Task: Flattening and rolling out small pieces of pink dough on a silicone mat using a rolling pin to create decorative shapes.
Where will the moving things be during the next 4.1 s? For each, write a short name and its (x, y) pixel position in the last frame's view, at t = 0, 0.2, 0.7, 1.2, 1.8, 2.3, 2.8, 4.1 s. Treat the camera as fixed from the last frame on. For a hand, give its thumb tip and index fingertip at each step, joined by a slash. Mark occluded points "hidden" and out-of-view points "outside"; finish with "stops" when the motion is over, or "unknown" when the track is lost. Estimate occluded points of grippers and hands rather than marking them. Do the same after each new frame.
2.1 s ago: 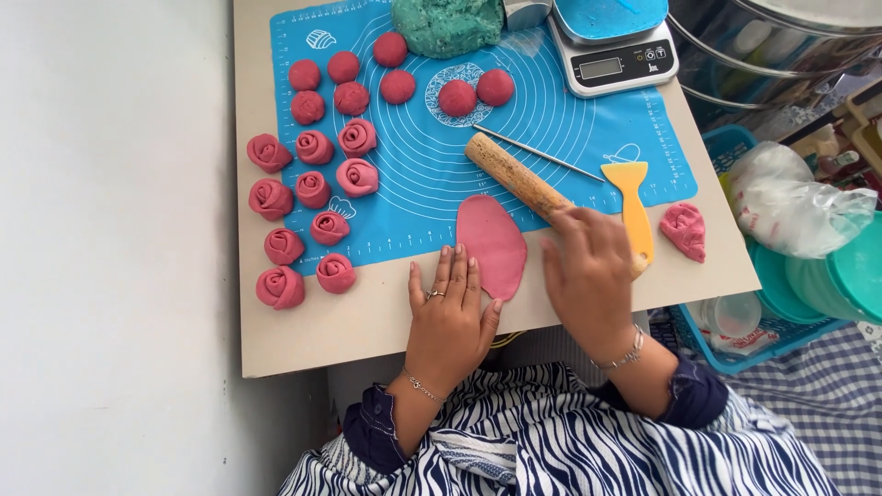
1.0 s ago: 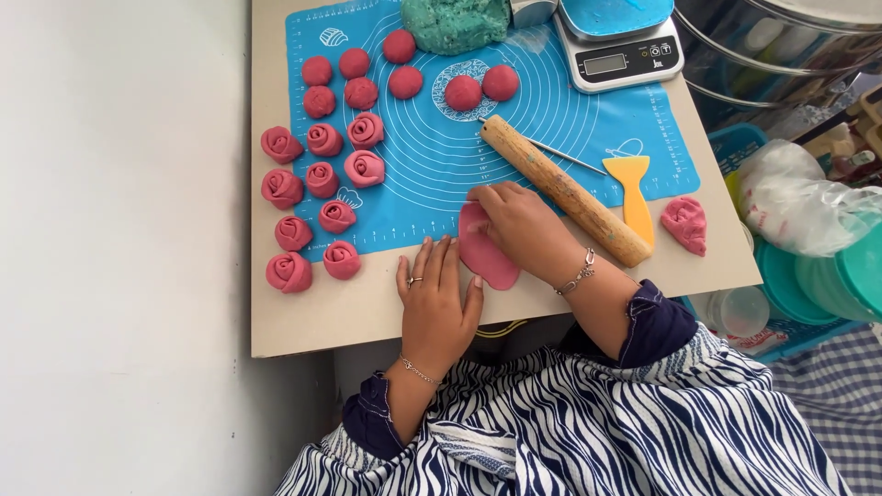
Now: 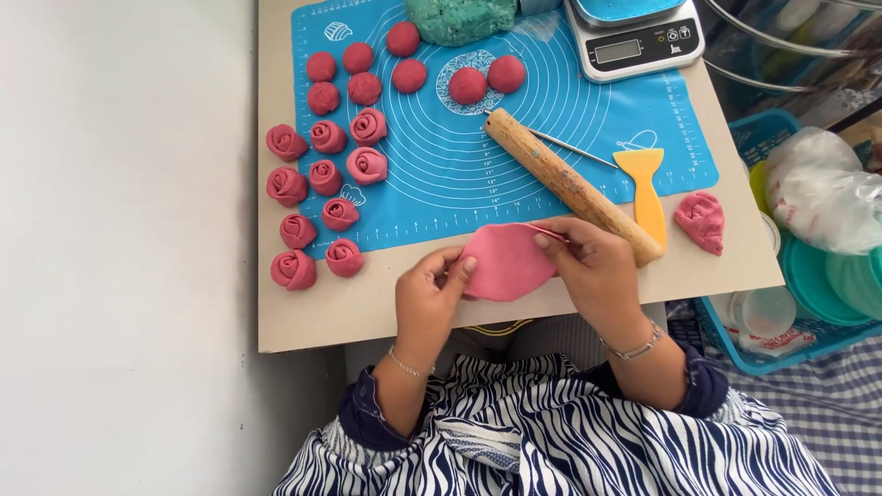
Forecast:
wooden rolling pin: (572, 187) (572, 187) (572, 187) (572, 189) (495, 268) (498, 236) (510, 279) (499, 223)
left hand: (478, 259)/(473, 252) (468, 245)/(465, 236) (465, 261)/(465, 242) (452, 283)/(445, 266) (455, 300)/(437, 258) (480, 255)/(442, 205) (483, 362)/(447, 288) (467, 220)/(429, 183)
right hand: (537, 233)/(533, 226) (527, 235)/(526, 225) (529, 246)/(514, 234) (582, 225)/(591, 195) (548, 279)/(540, 256) (534, 211)/(546, 174) (544, 325)/(553, 262) (516, 194)/(538, 148)

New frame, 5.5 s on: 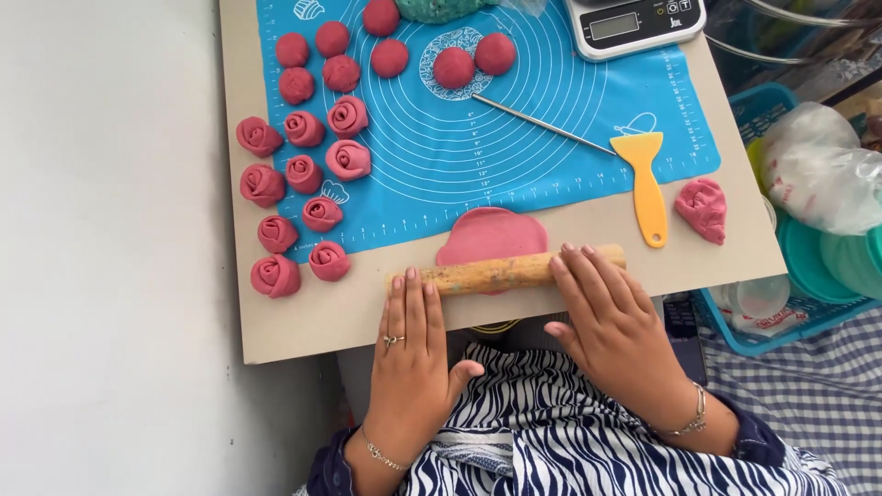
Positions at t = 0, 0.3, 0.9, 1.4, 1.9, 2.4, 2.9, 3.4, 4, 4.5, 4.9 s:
wooden rolling pin: (503, 273) (502, 247) (503, 276) (502, 257) (505, 273) (501, 268) (500, 261) (498, 249) (500, 247) (500, 266) (500, 265)
left hand: (489, 368)/(431, 286) (484, 298)/(423, 228) (463, 331)/(424, 277) (457, 287)/(439, 234) (452, 291)/(452, 271) (454, 282)/(452, 267) (436, 286)/(451, 267) (464, 289)/(446, 243) (469, 285)/(440, 235) (454, 308)/(445, 278) (456, 303)/(445, 270)
right hand: (544, 328)/(553, 264) (534, 256)/(552, 194) (559, 321)/(564, 257) (549, 264)/(547, 209) (556, 274)/(558, 266) (546, 274)/(545, 255) (550, 270)/(551, 254) (543, 267)/(551, 227) (551, 264)/(552, 222) (573, 292)/(559, 264) (574, 290)/(558, 260)

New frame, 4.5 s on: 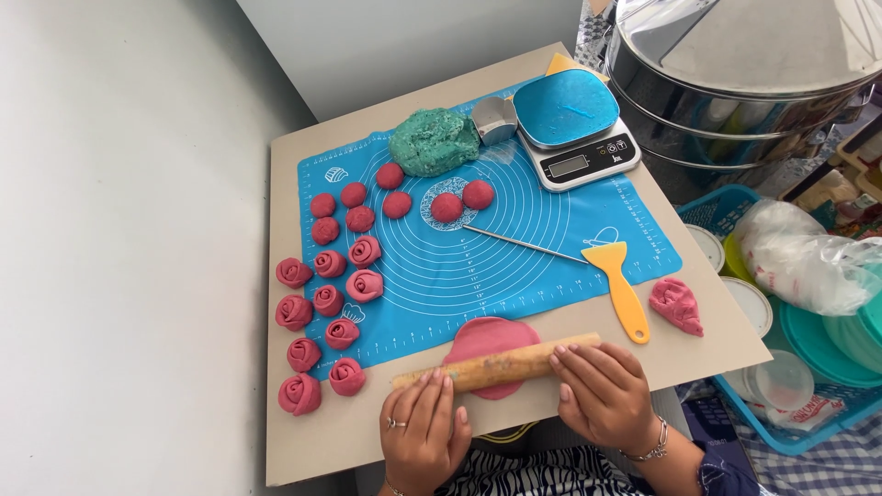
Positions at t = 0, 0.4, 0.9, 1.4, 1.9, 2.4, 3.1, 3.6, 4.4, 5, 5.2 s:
wooden rolling pin: (498, 366) (497, 366) (496, 352) (497, 352) (496, 364) (497, 367) (496, 361) (492, 316) (489, 316) stops
left hand: (460, 410)/(450, 381) (462, 404)/(450, 374) (470, 390)/(443, 347) (468, 390)/(440, 345) (464, 406)/(453, 377) (460, 412)/(453, 386) (490, 427)/(446, 372) (474, 337)/(427, 296) (474, 337)/(427, 300) (468, 323)/(416, 284) (470, 336)/(421, 297)
right hand: (566, 387)/(551, 361) (566, 385)/(549, 358) (555, 355)/(543, 326) (557, 351)/(545, 327) (561, 370)/(550, 352) (570, 388)/(556, 364) (547, 406)/(550, 344) (517, 311)/(530, 267) (515, 306)/(526, 262) (502, 287)/(516, 247) (510, 303)/(520, 261)

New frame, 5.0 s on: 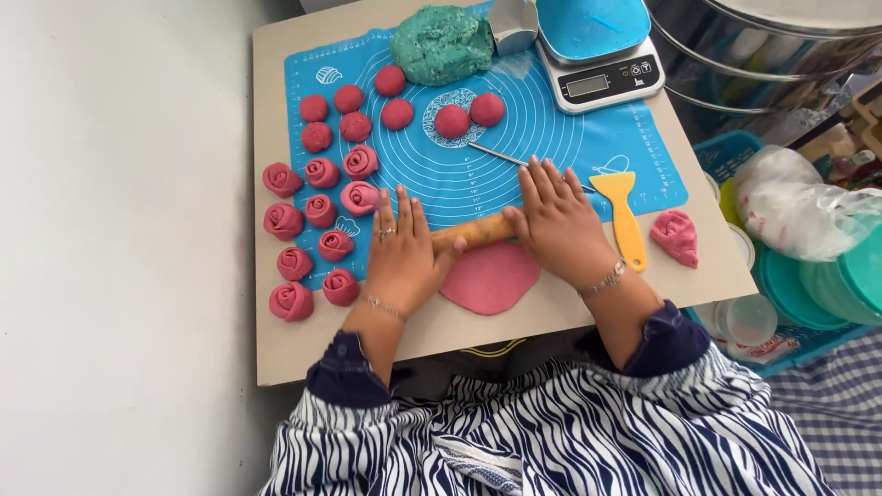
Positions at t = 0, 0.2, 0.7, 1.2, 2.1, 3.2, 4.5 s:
wooden rolling pin: (482, 231) (484, 237) (492, 261) (489, 298) (491, 312) (489, 282) (490, 297)
left hand: (467, 243)/(414, 202) (468, 257)/(418, 216) (476, 298)/(426, 244) (472, 370)/(432, 307) (462, 343)/(426, 294) (457, 282)/(421, 242) (469, 327)/(424, 265)
right hand: (504, 211)/(521, 171) (511, 227)/(525, 185) (532, 259)/(536, 211) (558, 352)/(552, 287) (560, 355)/(553, 299) (536, 297)/(542, 242) (543, 328)/(550, 267)

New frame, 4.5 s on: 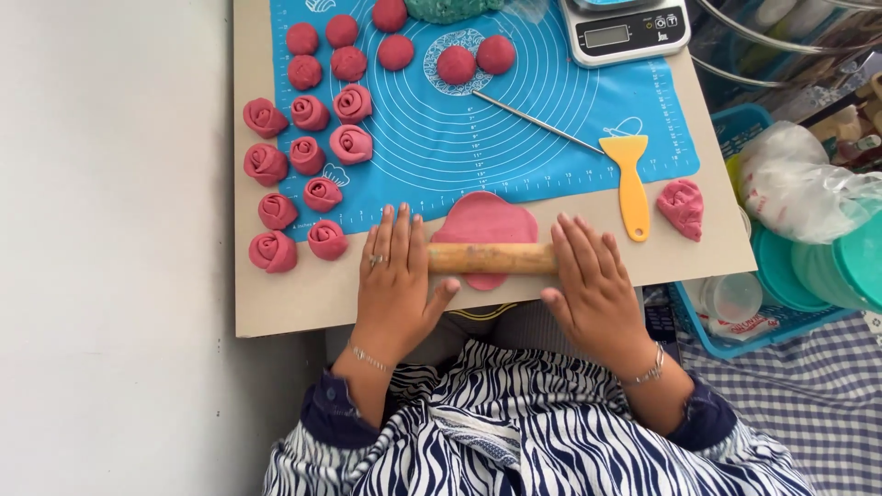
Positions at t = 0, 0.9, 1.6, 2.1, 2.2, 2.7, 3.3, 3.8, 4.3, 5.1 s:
wooden rolling pin: (487, 258) (489, 231) (475, 212) (476, 237) (470, 220) (465, 212) (492, 275) (531, 162) stops
left hand: (463, 288)/(419, 221) (452, 220)/(411, 180) (435, 195)/(395, 163) (453, 262)/(412, 217) (435, 224)/(395, 185) (427, 205)/(384, 165) (472, 332)/(443, 274) (484, 248)/(466, 197) (501, 278)/(471, 207) (489, 269)/(457, 207)
right hand: (540, 293)/(552, 230) (533, 218)/(546, 173) (502, 164)/(519, 121) (511, 206)/(525, 158) (495, 168)/(508, 124) (479, 151)/(491, 104) (566, 282)/(555, 255) (576, 210)/(598, 186) (580, 214)/(600, 188) (675, 238)/(706, 215)

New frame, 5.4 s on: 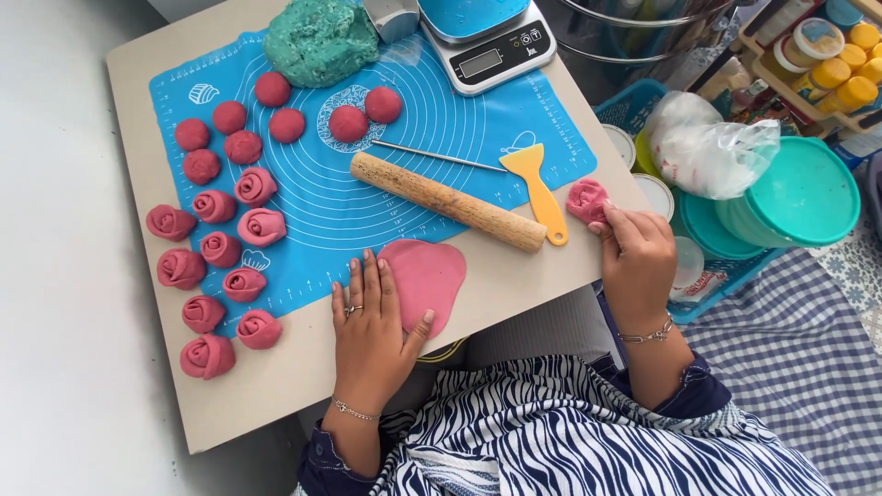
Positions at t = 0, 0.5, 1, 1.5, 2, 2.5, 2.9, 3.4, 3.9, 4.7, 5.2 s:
right hand: (591, 221)/(604, 205) (599, 221)/(600, 208) (606, 222)/(601, 211) (616, 230)/(604, 206) (608, 218)/(612, 206) (641, 245)/(605, 215) (658, 259)/(604, 220) (649, 211)/(647, 208) (660, 261)/(639, 250) (609, 222)/(614, 219) (635, 237)/(611, 218)

